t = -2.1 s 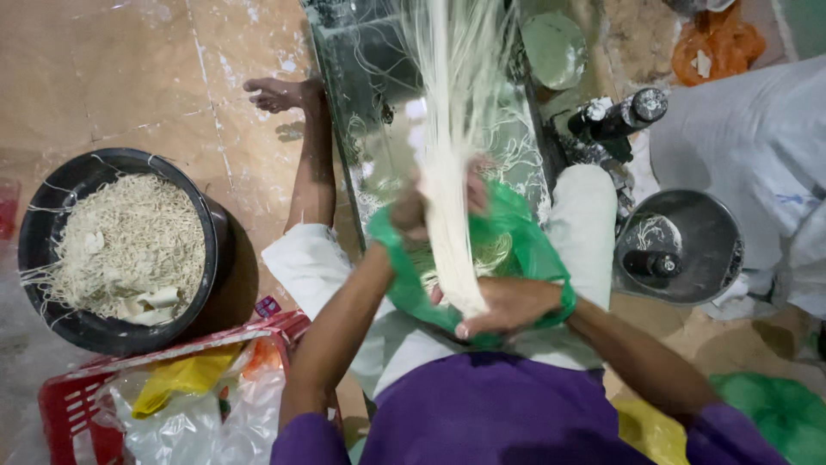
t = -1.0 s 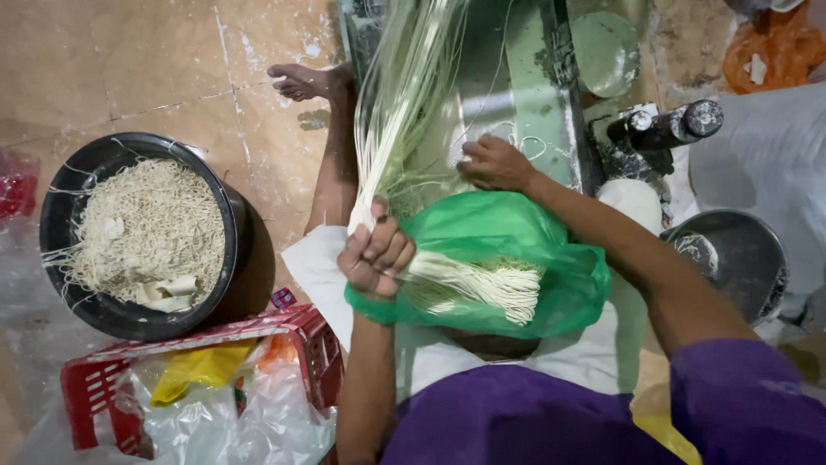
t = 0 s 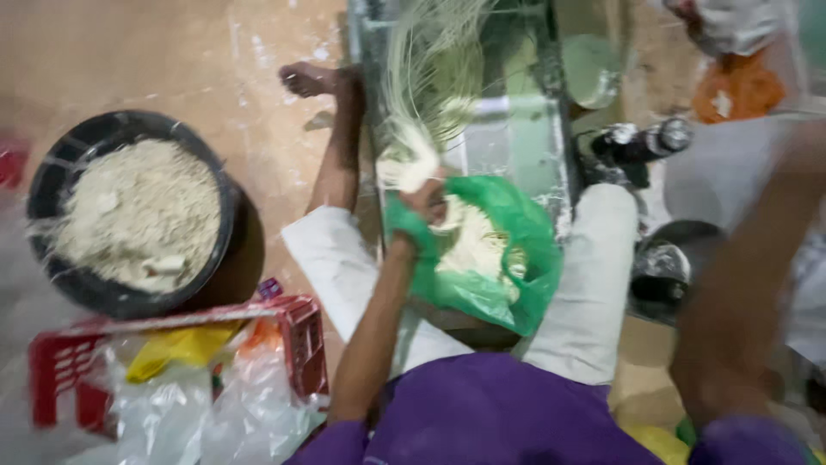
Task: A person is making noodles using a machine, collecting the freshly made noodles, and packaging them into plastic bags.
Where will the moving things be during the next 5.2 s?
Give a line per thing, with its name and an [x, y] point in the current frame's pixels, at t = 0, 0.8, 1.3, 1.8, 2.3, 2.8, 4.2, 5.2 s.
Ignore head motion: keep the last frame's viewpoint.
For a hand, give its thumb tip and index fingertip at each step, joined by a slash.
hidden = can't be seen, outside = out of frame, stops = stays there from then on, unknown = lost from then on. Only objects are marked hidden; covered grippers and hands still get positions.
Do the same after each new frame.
green plastic bag: [484, 252] [479, 239] [476, 216] [464, 233] [495, 237] [506, 244] [510, 233] [503, 256]
bundle of long fresh noodles: [416, 155] [412, 153] [418, 133] [485, 154] [568, 176] [431, 164] [451, 163] [540, 161]
left hand: [425, 194]/[451, 186] [415, 172]/[412, 185] [369, 151]/[374, 154] [486, 267]/[490, 258] [487, 285]/[488, 259] [399, 152]/[425, 140] [474, 265]/[509, 219] [488, 263]/[499, 223]
right hand: [809, 59]/[779, 22] [585, 266]/[585, 240] [549, 185]/[545, 102] [528, 61]/[453, 82] [592, 196]/[574, 195] [561, 240]/[567, 215] [477, 100]/[414, 144] [563, 275]/[558, 271]

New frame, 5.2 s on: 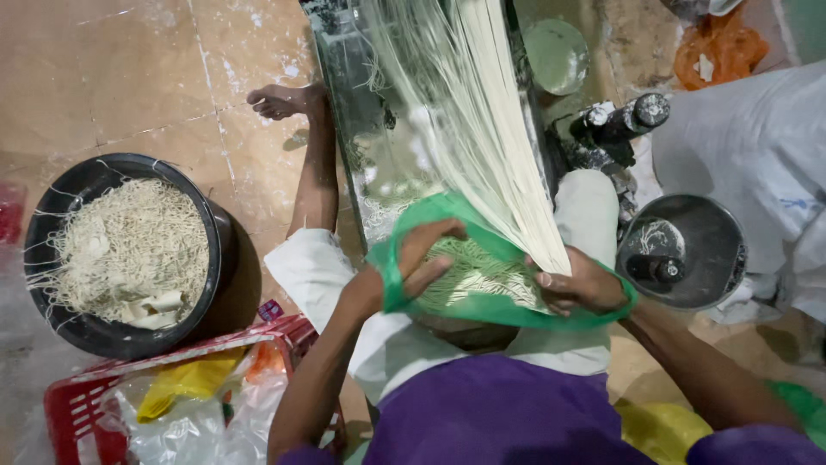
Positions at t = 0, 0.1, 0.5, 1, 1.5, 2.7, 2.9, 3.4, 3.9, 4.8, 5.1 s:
green plastic bag: [478, 269] [485, 271] [486, 252] [479, 251] [483, 238] [476, 235] [480, 234] [485, 242] [485, 245] [474, 222] [471, 233]
bundle of long fresh noodles: [503, 168] [511, 170] [549, 151] [382, 176] [377, 163] [477, 120] [535, 123] [519, 140] [524, 143] [374, 161] [393, 155]
left hand: [460, 280]/[469, 237] [483, 282]/[484, 241] [466, 224]/[483, 228] [364, 182]/[391, 159] [417, 305]/[383, 260] [423, 283]/[415, 270] [425, 311]/[418, 268] [474, 278]/[472, 237] [489, 253]/[497, 239] [370, 182]/[379, 195] [421, 242]/[399, 244]
right hand: [540, 281]/[536, 276] [551, 275]/[539, 270] [561, 199]/[558, 235] [542, 242]/[536, 211] [628, 217]/[525, 202] [545, 18]/[490, 3] [570, 94]/[526, 105] [550, 217]/[540, 221] [565, 191]/[553, 191] [551, 197]/[546, 169] [635, 222]/[522, 208]

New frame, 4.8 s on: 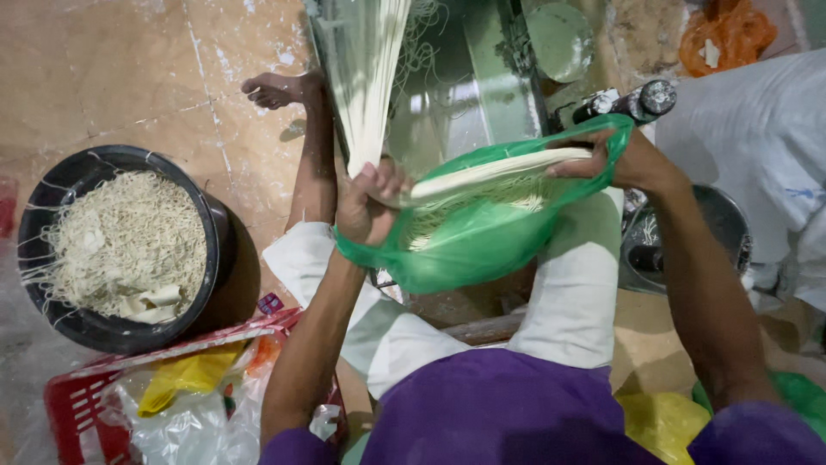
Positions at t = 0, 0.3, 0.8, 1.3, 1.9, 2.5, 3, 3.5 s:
green plastic bag: [478, 217] [476, 229] [487, 227] [456, 235] [465, 232] [484, 254] [486, 247] [491, 244]
bundle of long fresh noodles: [374, 155] [394, 149] [426, 139] [369, 140] [518, 116] [515, 158] [543, 162] [447, 198]
left hand: [370, 177]/[380, 190] [423, 239]/[401, 241] [452, 234]/[431, 234] [378, 185]/[381, 196] [422, 276]/[413, 254] [479, 301]/[486, 253] [530, 322]/[542, 287] [391, 159]/[453, 150]
right hand: [556, 191]/[551, 162] [648, 219]/[529, 204] [560, 225]/[507, 196] [469, 117]/[419, 176] [577, 78]/[514, 83] [540, 253]/[535, 257] [596, 215]/[573, 213] [501, 342]/[512, 339]

